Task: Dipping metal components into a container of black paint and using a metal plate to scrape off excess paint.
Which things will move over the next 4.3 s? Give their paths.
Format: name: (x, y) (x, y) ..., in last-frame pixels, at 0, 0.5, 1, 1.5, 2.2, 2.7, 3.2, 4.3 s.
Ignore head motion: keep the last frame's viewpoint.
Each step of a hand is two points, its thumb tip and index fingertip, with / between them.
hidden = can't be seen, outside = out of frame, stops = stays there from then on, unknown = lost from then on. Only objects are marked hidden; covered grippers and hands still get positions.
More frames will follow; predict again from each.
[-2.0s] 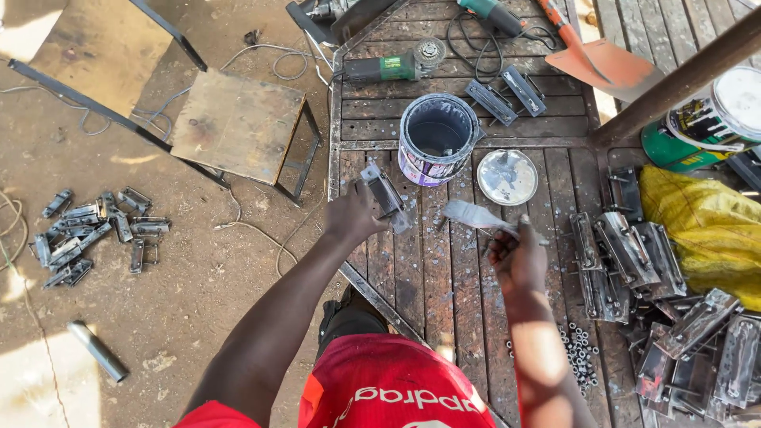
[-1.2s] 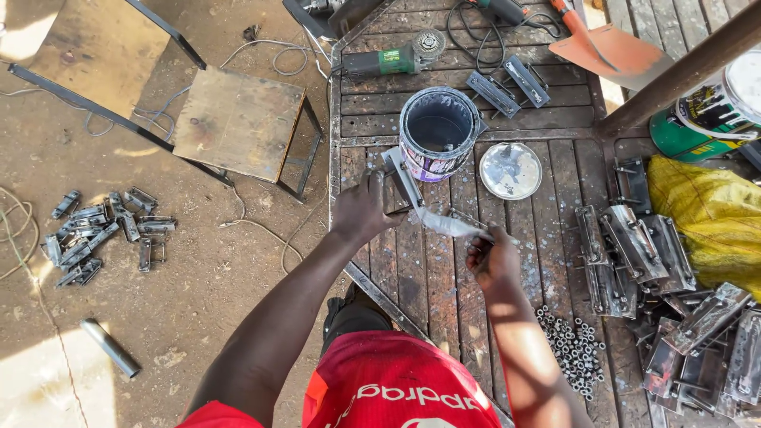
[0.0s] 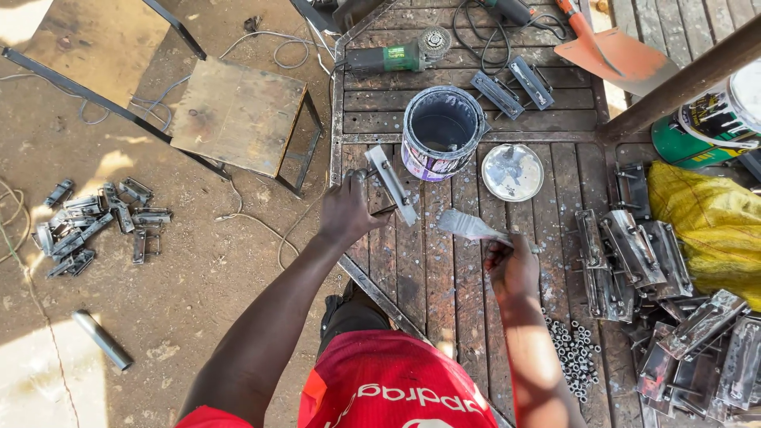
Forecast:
paintbrush: (483, 231) (474, 110) (448, 108) (484, 125) (487, 184) (488, 208) (482, 202) (509, 212)
metal clamp bracket: (391, 185) (384, 176) (368, 165) (385, 149) (402, 150) (413, 154) (404, 159) (374, 242)
left hand: (390, 214)/(358, 179) (391, 202)/(357, 173) (375, 180)/(343, 159) (392, 169)/(362, 143) (410, 180)/(379, 147) (420, 180)/(386, 149) (415, 188)/(379, 153) (370, 226)/(362, 243)
right hand: (514, 230)/(503, 243) (475, 114)/(477, 106) (447, 107)/(454, 115) (501, 116)/(498, 124) (511, 186)/(503, 196) (511, 209)/(505, 218) (507, 204)/(500, 213) (499, 217)/(505, 211)

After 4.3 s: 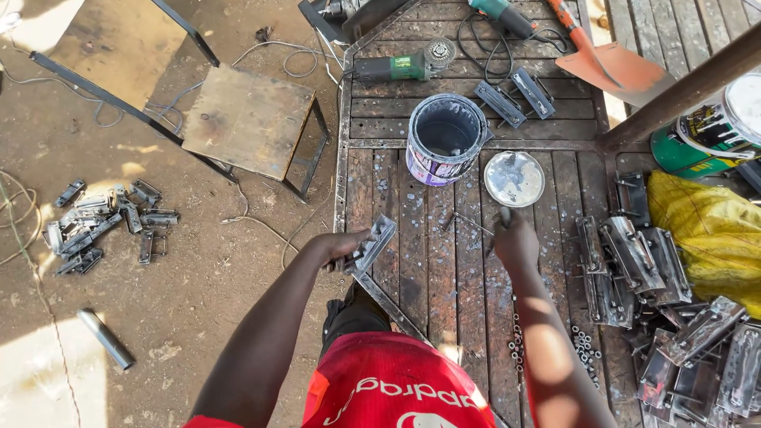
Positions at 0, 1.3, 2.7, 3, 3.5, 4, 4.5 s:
paintbrush: (505, 218) (493, 243) (469, 249) (464, 225) (455, 223) (490, 225) (474, 191)
metal clamp bracket: (373, 245) (416, 224) (423, 224) (422, 223) (419, 223) (418, 222) (426, 235)
square U-bolt: (471, 224) (468, 230) (444, 226) (442, 224) (429, 222) (423, 219) (431, 234)
left hand: (370, 229)/(361, 246) (398, 203)/(409, 257) (409, 203)/(412, 257) (409, 202)/(411, 254) (411, 203)/(413, 249) (404, 199)/(409, 246) (411, 210)/(411, 254)
right hand: (496, 223)/(502, 216) (473, 221)/(467, 220) (445, 237)/(438, 235) (448, 236)/(443, 220) (432, 227)/(445, 225) (486, 229)/(480, 220) (471, 201)/(461, 182)

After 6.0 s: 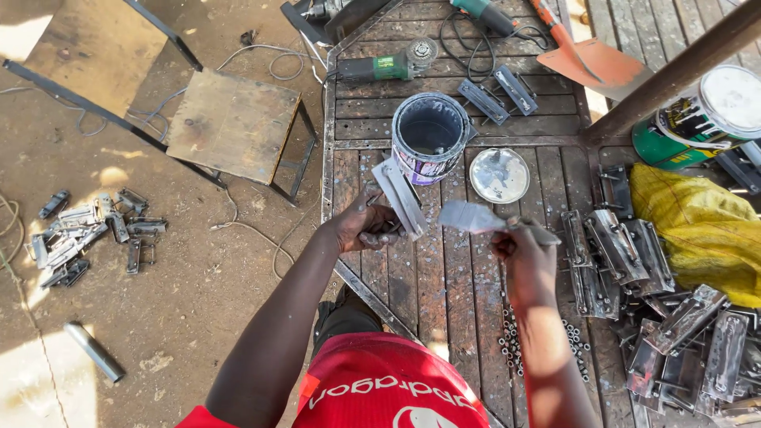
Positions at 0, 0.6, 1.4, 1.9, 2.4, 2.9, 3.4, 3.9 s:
paintbrush: (495, 222) (492, 239) (447, 242) (458, 247) (506, 220) (563, 127) (592, 165) (634, 307)
metal clamp bracket: (400, 199) (402, 212) (415, 241) (431, 248) (486, 214) (544, 126) (542, 121) (544, 130)
square U-bolt: (408, 195) (413, 206) (420, 239) (436, 244) (490, 209) (549, 121) (546, 116) (549, 125)
left hand: (384, 188)/(400, 228) (388, 196)/(399, 232) (404, 228)/(410, 264) (419, 226)/(432, 280) (393, 214)/(399, 237) (388, 219)/(394, 230) (389, 220)/(394, 229) (403, 236)/(405, 245)
right hand: (513, 219)/(507, 225) (506, 231)/(503, 234) (417, 257)/(429, 231) (431, 263)/(442, 239) (492, 236)/(502, 219) (549, 137)/(568, 129) (556, 136)/(561, 125) (598, 258)/(623, 248)

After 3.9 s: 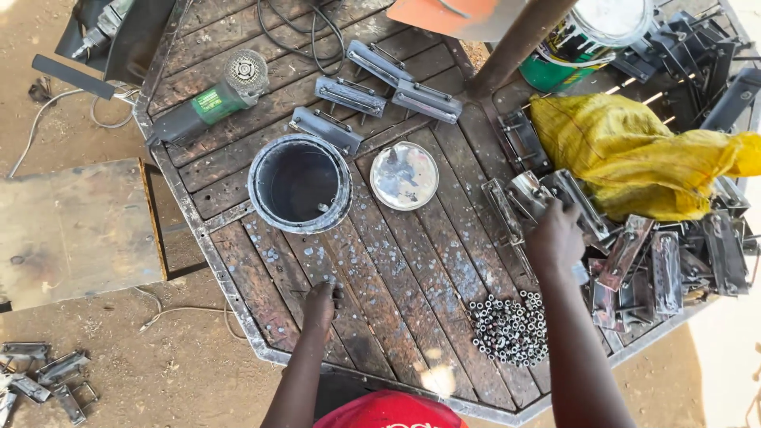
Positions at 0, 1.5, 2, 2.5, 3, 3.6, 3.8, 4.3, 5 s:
paintbrush: (578, 269) (388, 309) (330, 330) (364, 314) (386, 320) (386, 315) (386, 323) (399, 308) (383, 267)
metal clamp bracket: (534, 202) (297, 313) (331, 287) (317, 303) (351, 290) (348, 272) (347, 270) (356, 271) (297, 276)
square U-bolt: hidden (372, 291) (363, 290) (354, 289) (378, 264) stops
left hand: (334, 280)/(341, 287) (300, 342)/(301, 332) (316, 318)/(318, 308) (292, 336)/(288, 321) (318, 331)/(325, 317) (310, 351)/(312, 345) (308, 349)/(310, 346) (329, 352)/(329, 354) (295, 333)/(298, 329)
right hand: (529, 228)/(548, 208) (363, 312)/(358, 297) (327, 349)/(333, 324) (356, 336)/(356, 303) (345, 313)/(350, 305) (353, 287)/(361, 288) (354, 292)/(362, 294) (366, 278)/(369, 278) (380, 268)/(384, 257)

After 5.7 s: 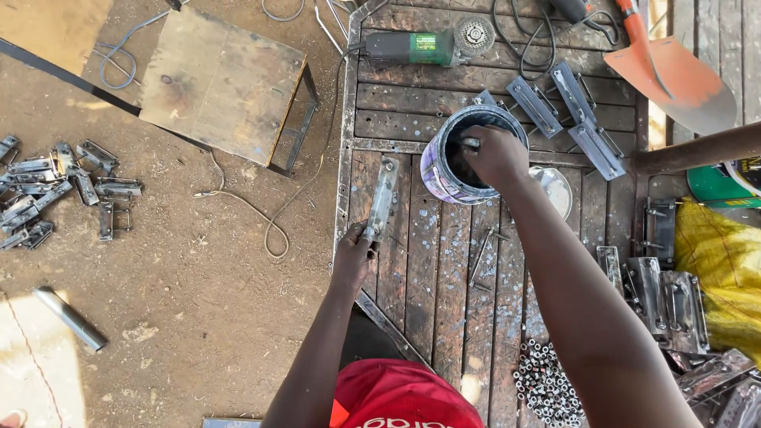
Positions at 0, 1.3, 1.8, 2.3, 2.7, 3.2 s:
paintbrush: (471, 143) (473, 137) (519, 138) (530, 155) (556, 158) (545, 152)
metal clamp bracket: (382, 200) (387, 181) (409, 180) (402, 192) (421, 193) (463, 145)
left hand: (370, 231)/(376, 226) (372, 216)/(376, 212) (384, 208)/(393, 207) (380, 216)/(388, 216) (386, 210)/(398, 213) (422, 171)/(432, 169)
right hand: (463, 150)/(463, 137) (467, 143)/(474, 144) (531, 134)/(528, 137) (545, 156)/(541, 158) (583, 162)/(578, 168) (585, 137)/(576, 152)

